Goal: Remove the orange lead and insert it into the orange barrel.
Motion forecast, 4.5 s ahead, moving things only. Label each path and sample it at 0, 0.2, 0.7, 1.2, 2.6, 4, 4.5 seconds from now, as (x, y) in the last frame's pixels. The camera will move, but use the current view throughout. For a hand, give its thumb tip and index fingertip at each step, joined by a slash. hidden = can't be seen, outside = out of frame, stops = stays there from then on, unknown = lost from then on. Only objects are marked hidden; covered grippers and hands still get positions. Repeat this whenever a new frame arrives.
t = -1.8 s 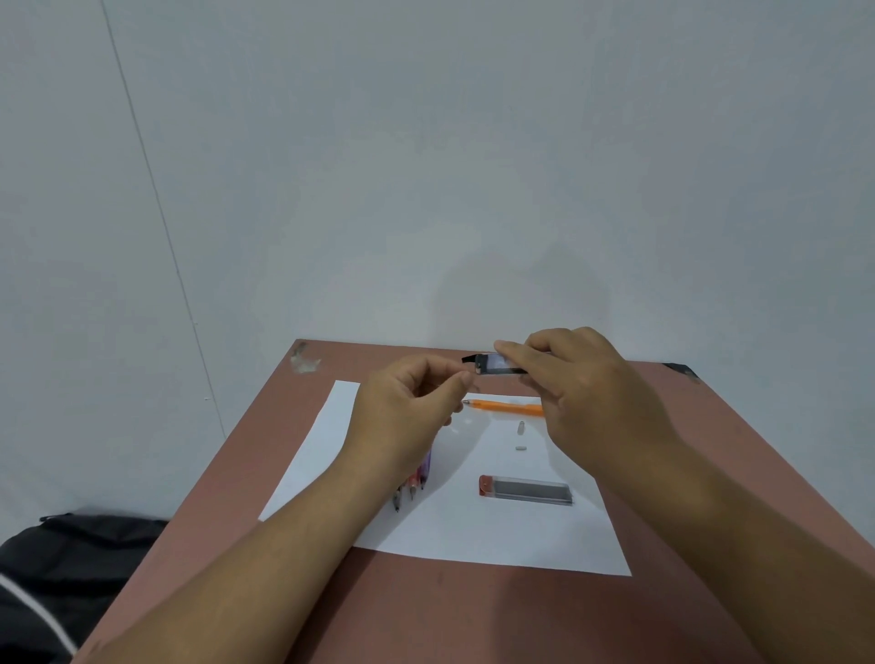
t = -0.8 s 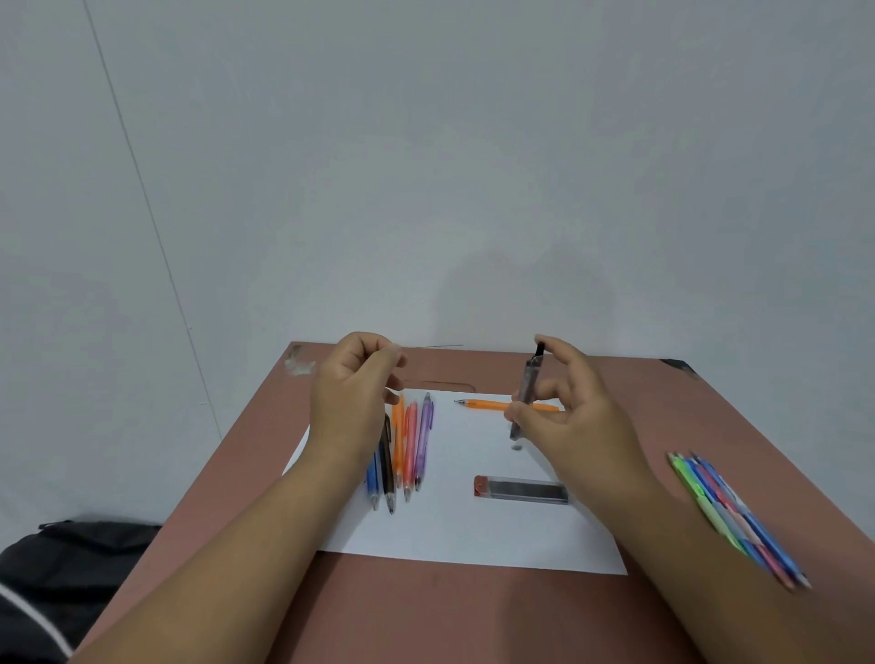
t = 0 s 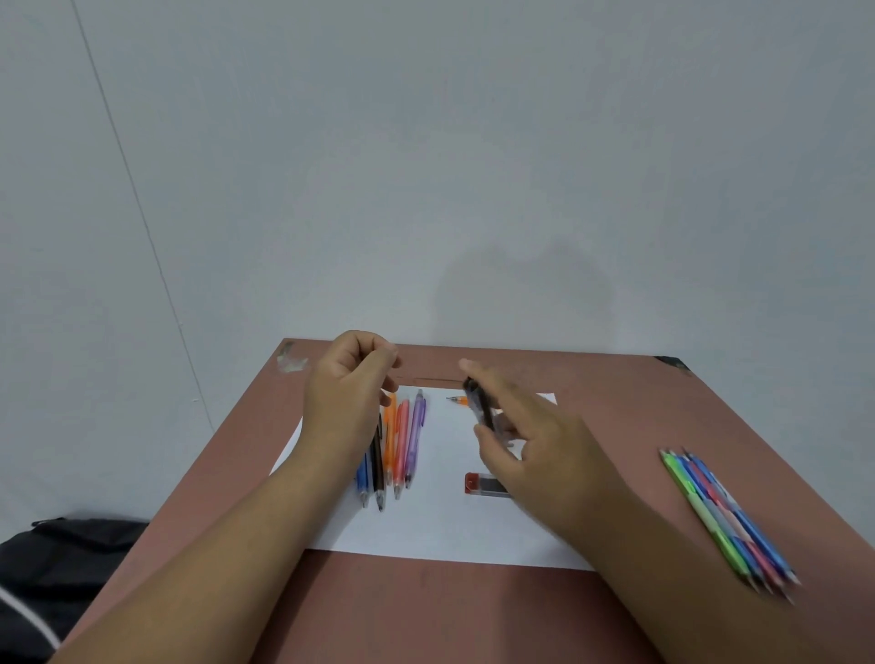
clear lead case with black cap: (483, 409) (476, 422) (462, 456) stops
orange mechanical pencil: (466, 401) (466, 401) (466, 401) (466, 401) (465, 369) (483, 377) (480, 377)
thin pencil lead: hidden hidden hidden (493, 391) hidden (532, 380) hidden
left hand: (386, 352)/(392, 360) (394, 352)/(400, 361) (426, 369)/(431, 378) (488, 384)/(480, 388) (460, 376)/(462, 365) (475, 381)/(482, 373) (471, 384)/(480, 374)
right hand: (479, 425)/(467, 355) (483, 433)/(451, 394) (488, 415)/(480, 397) (511, 391)/(505, 390) (540, 388)/(536, 378) (552, 381)/(547, 365) (548, 381)/(542, 366)

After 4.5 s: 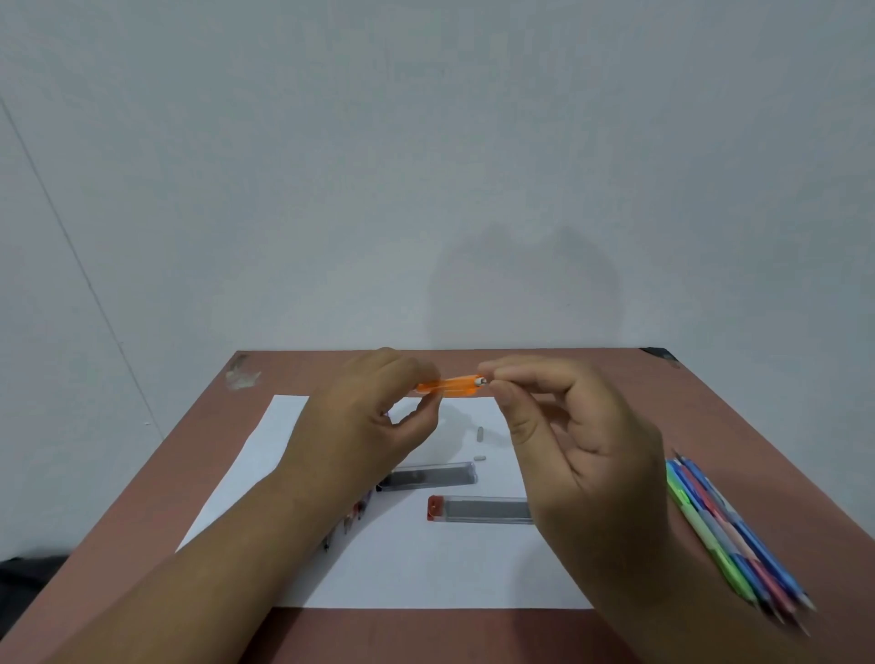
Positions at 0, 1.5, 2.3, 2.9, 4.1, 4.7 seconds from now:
small white pencil eraser: (480, 459) (478, 458) (485, 382) (486, 397) hidden hidden
small clear pencil cap: (480, 434) (480, 434) (480, 434) (480, 434) (493, 372) (496, 375)
left hand: (429, 394)/(437, 383) (420, 382)/(426, 367) (413, 391)/(424, 378) (406, 385)/(419, 375) stops
right hand: (506, 391)/(500, 373) (487, 439)/(482, 463) (507, 388)/(501, 391) (503, 398)/(494, 410) (504, 374)/(503, 365) (509, 375)/(503, 366)

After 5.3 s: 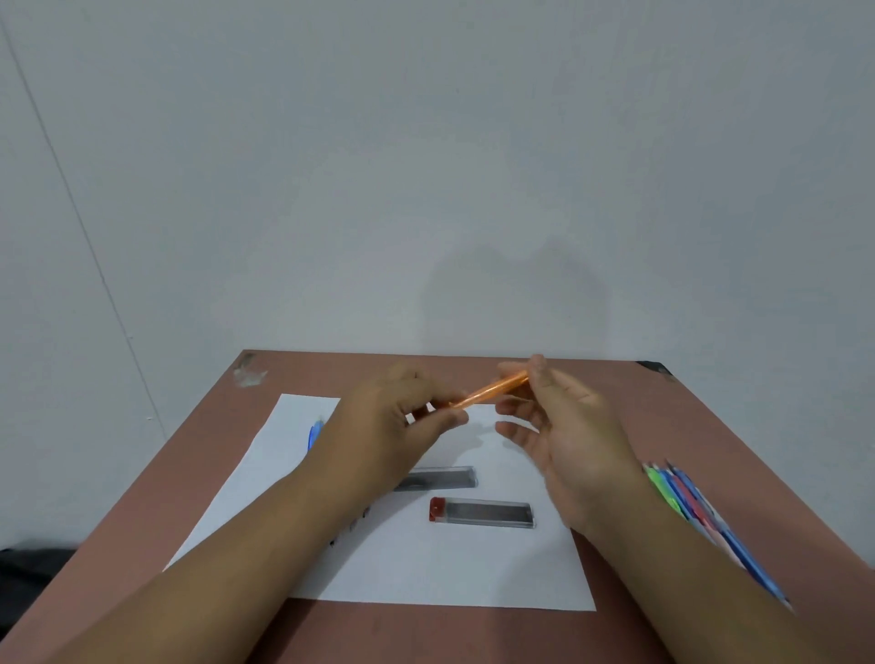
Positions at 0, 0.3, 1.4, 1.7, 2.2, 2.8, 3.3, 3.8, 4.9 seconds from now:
orange mechanical pencil: (477, 397) (543, 417) (571, 417) stops
left hand: (458, 413)/(466, 400) (496, 416)/(503, 432) (463, 374)/(515, 453) (462, 373)/(513, 454) (464, 376)/(513, 456) (468, 383)/(513, 455) stops
right hand: (535, 360)/(502, 376) (603, 347)/(573, 368) (627, 376)/(624, 395) (629, 371)/(620, 394) (630, 371)/(619, 391) (632, 373)/(619, 393) (629, 376)/(621, 396) (627, 375)/(621, 395) (629, 369)/(618, 392)

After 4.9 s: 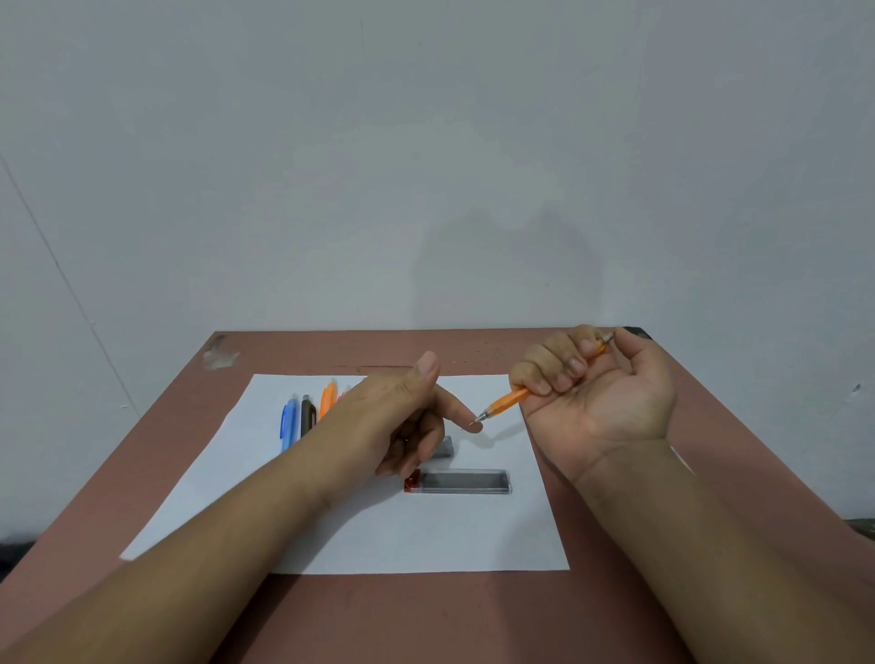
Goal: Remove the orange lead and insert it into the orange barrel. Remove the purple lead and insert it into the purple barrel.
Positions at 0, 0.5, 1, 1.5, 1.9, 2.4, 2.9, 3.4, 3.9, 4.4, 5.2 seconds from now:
orange mechanical pencil: (543, 378) (542, 382) (543, 382) (542, 383) (542, 383) (541, 375) (510, 355) (560, 364) (716, 472) (678, 475) (671, 478)
small clear pencil cap: (608, 338) hidden hidden hidden hidden (605, 333) (536, 289) (570, 288) hidden hidden hidden
left hand: (433, 354)/(480, 426) (435, 401)/(478, 424) (449, 435)/(483, 428) (462, 436)/(478, 434) (473, 428)/(480, 432) (478, 416)/(476, 432) (476, 425)/(473, 434) (525, 429)/(529, 413) (712, 558)/(696, 462) (673, 539)/(643, 451) (320, 443)/(309, 448)
right hand: (603, 331)/(591, 354) (597, 336)/(592, 354) (598, 336)/(594, 352) (595, 337)/(595, 354) (594, 338)/(593, 356) (602, 322)/(587, 342) (505, 333)/(502, 317) (552, 348)/(549, 318) (742, 469)/(703, 458) (681, 459)/(662, 466) (400, 408)/(348, 388)

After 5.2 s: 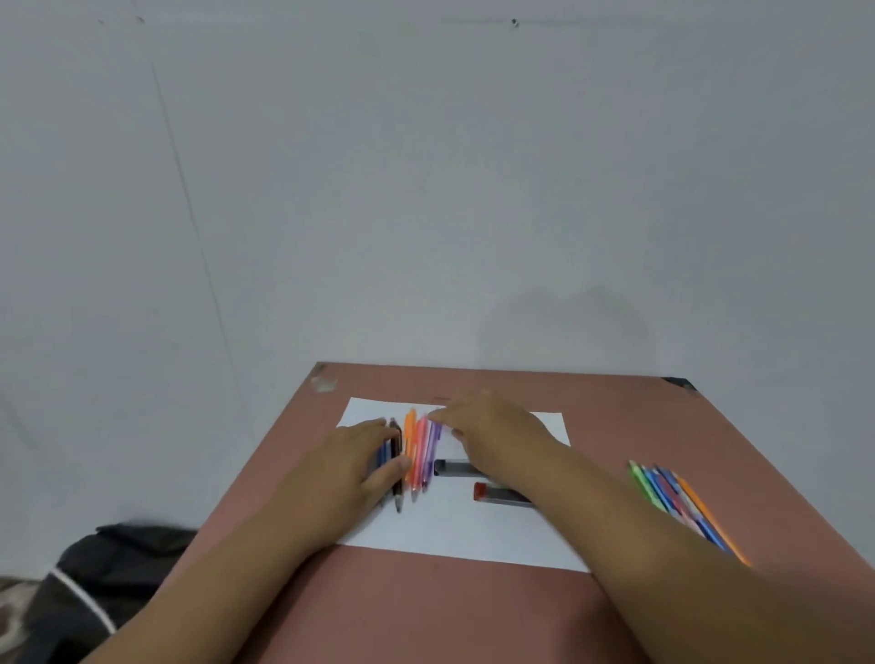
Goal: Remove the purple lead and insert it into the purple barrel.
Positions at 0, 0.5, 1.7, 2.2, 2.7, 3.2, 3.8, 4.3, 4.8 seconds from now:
clear lead case with black cap: (465, 470) (465, 470) (465, 470) (465, 470) (465, 470) (465, 470) (465, 470) (473, 469) (479, 433)
purple mechanical pencil: (431, 452) (448, 445) (441, 397) (440, 396) (447, 398) (479, 399) (475, 408) stops
left hand: (411, 453)/(402, 457) (457, 383)/(445, 388) (446, 400)/(460, 400) (444, 402)/(456, 398) (449, 403)/(461, 390) (442, 400)/(447, 380) (476, 443)/(465, 443) (448, 410)/(443, 424) (452, 387)/(458, 409)
right hand: (467, 434)/(426, 414) (492, 417)/(459, 422) (506, 410)/(489, 399) (497, 409)/(489, 406) (495, 391)/(486, 398) (537, 398)/(524, 405) (544, 405)/(521, 399) (469, 468)/(463, 453) (477, 441)/(472, 434)

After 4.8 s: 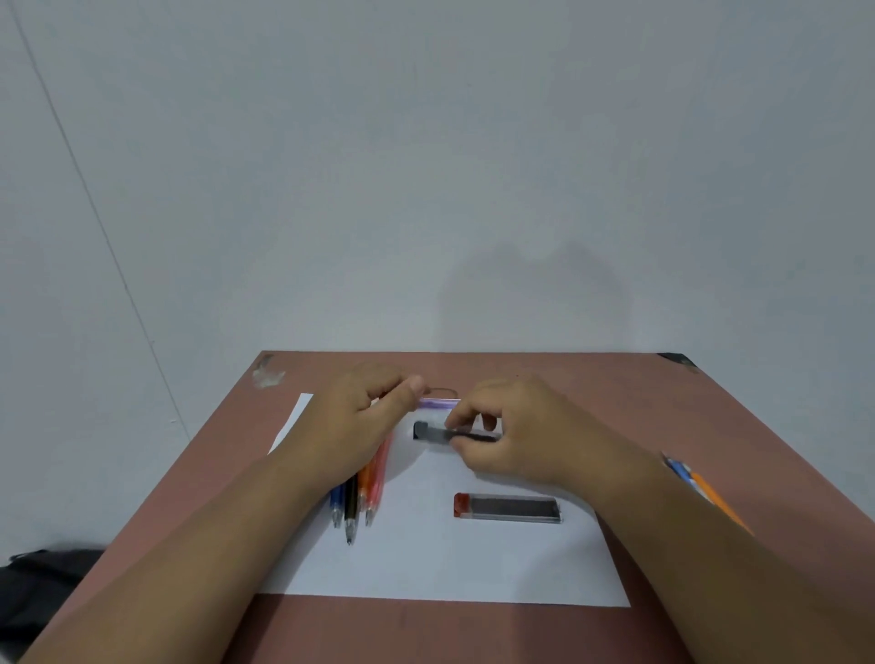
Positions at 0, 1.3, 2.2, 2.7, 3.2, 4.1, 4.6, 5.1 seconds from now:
clear lead case with black cap: (458, 434) (464, 379) (468, 362) (458, 365) (450, 369) (460, 365) stops
left hand: (422, 376)/(431, 403) (416, 355)/(424, 368) (402, 339)/(446, 369) (376, 326)/(442, 367) (354, 317)/(440, 367) (356, 318)/(441, 373) (358, 316)/(446, 375) (369, 323)/(443, 369)
right hand: (455, 442)/(449, 432) (473, 387)/(452, 369) (500, 369)/(464, 312) (508, 365)/(452, 322) (499, 366)/(440, 332) (513, 386)/(446, 293) (518, 378)/(450, 314) (521, 372)/(459, 330)

